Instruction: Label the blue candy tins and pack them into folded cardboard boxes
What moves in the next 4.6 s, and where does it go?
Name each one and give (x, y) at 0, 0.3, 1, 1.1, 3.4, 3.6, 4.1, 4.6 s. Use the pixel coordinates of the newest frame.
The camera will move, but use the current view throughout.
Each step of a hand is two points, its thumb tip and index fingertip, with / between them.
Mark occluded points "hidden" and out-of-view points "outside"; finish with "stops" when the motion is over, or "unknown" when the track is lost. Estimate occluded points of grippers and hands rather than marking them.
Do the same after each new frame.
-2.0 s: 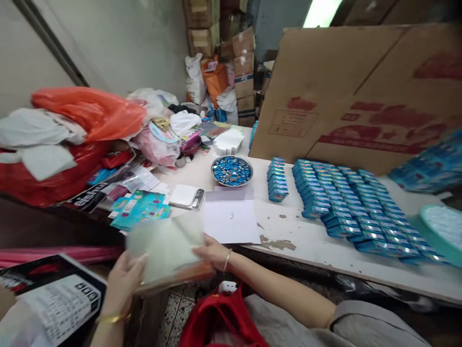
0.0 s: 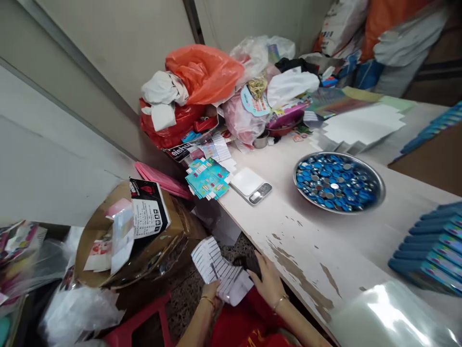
stack of clear plastic sleeves: (386, 320) (386, 320) (386, 320) (386, 320) (386, 320) (386, 320) (366, 297) (352, 286)
white label backing sheet: (220, 272) (204, 214) hidden hidden hidden hidden hidden hidden
stack of flat blue-and-white box blanks: (209, 178) (209, 178) (207, 178) (207, 178) hidden (265, 253) (378, 274) (345, 257)
left hand: (226, 274)/(223, 273) (202, 214)/(194, 213) (198, 182)/(190, 185) (198, 182)/(190, 185) unknown
right hand: (250, 269)/(252, 252) (261, 253)/(271, 235) (261, 255)/(271, 237) (261, 254)/(270, 237) (261, 245)/(272, 226) (307, 266)/(306, 255) (431, 331)/outside (412, 312)/(443, 338)

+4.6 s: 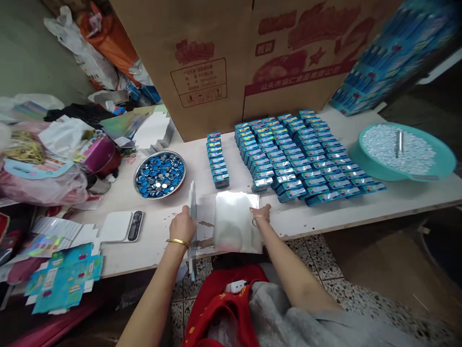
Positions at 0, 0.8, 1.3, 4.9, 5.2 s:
stack of clear plastic sleeves: (238, 223) (232, 223) (229, 225) (197, 225) (198, 230)
stack of flat blue-and-white box blanks: (193, 229) (202, 247) (209, 245) (259, 235) (259, 235)
left hand: (191, 218)/(190, 215) (209, 216)/(206, 211) (219, 216)/(216, 211) (245, 265)/(244, 264) (188, 239)/(177, 245)
right hand: (250, 208)/(263, 205) (251, 209)/(259, 205) (244, 208)/(241, 203) (272, 240)/(266, 224) unknown

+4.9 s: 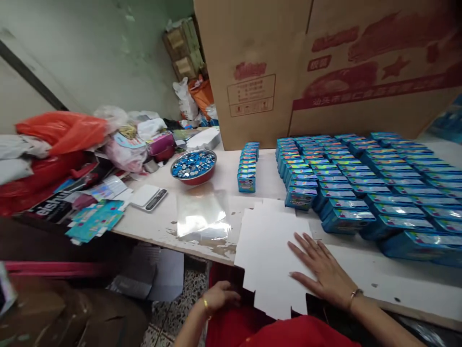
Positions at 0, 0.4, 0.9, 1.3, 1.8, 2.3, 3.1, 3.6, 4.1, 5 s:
stack of clear plastic sleeves: (203, 212) (202, 216) (212, 213) (210, 214) (208, 214) (311, 150) (392, 191) stops
single clear plastic sleeve: hidden hidden hidden hidden hidden (227, 225) (216, 212) (295, 141) (411, 201) hidden
left hand: (241, 291)/(241, 292) (188, 218)/(178, 223) (201, 220)/(186, 216) unknown

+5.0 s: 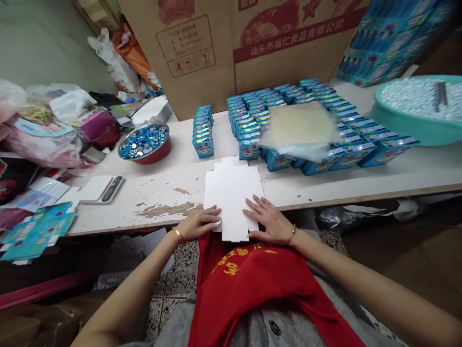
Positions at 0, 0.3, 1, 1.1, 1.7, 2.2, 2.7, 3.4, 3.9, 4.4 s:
blue-and-white folding cardboard box: (234, 198) (233, 197) (235, 189) (237, 191) (239, 195) (237, 192) (238, 191) (240, 184) stops
left hand: (217, 225)/(222, 219) (217, 213)/(219, 208) (218, 200)/(222, 204) (223, 207)/(226, 210) (229, 213)/(231, 215) (242, 210)/(238, 214) (243, 212)/(241, 212) (237, 208)/(225, 186) (240, 215)/(228, 195) (238, 208)/(230, 195)
right hand: (249, 239)/(243, 211) (253, 236)/(244, 214) (260, 213)/(249, 204) (261, 207)/(253, 206) (267, 212)/(259, 211) (260, 215)/(246, 207) (263, 221)/(247, 211) (262, 218)/(249, 205) (255, 216)/(243, 201) (255, 217)/(243, 203)

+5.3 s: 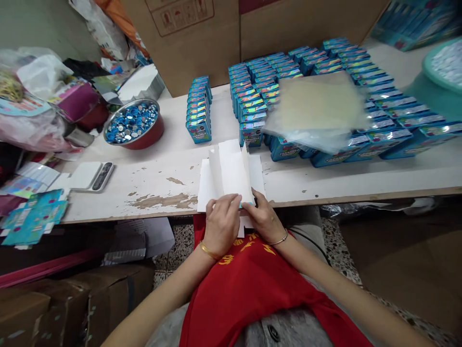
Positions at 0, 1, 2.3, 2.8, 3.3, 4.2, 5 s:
blue-and-white folding cardboard box: (232, 174) (220, 194) (230, 197) (228, 184) (226, 182) (227, 182) (221, 179)
left hand: (236, 211)/(239, 193) (253, 215)/(260, 209) (216, 186)/(221, 185) (214, 180)/(221, 171) (218, 186)/(219, 186) (222, 193)/(223, 193) (226, 193)/(226, 181)
right hand: (248, 209)/(240, 203) (252, 199)/(241, 183) (247, 182)/(244, 183) (244, 165)/(240, 168) (244, 192)/(236, 179) (239, 190)/(247, 189) (239, 188)/(238, 180)

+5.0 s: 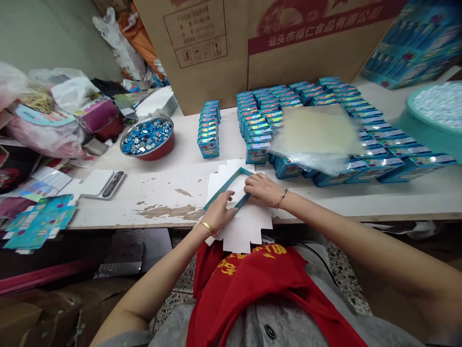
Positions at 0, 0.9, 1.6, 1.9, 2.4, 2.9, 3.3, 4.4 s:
blue-and-white folding cardboard box: (230, 193) (241, 197) (243, 190) (241, 190) (238, 192) (240, 192) (232, 190) (231, 191)
bunch of blue candy tins: (209, 142) (209, 142) (209, 142) (209, 142) (209, 142) (209, 142) (204, 140) (231, 163)
left hand: (235, 207)/(235, 195) (241, 215)/(236, 221) (242, 210)/(243, 200) (248, 217)/(245, 214) (247, 222)/(247, 222) (231, 174)/(228, 156) (207, 154)/(207, 128) (230, 177)/(234, 143)
right hand: (247, 202)/(246, 195) (259, 222)/(249, 218) (257, 217)/(252, 206) (254, 220)/(253, 220) (251, 222)/(246, 209) (253, 200)/(246, 184) (246, 197)/(240, 181) (245, 196)/(241, 180)

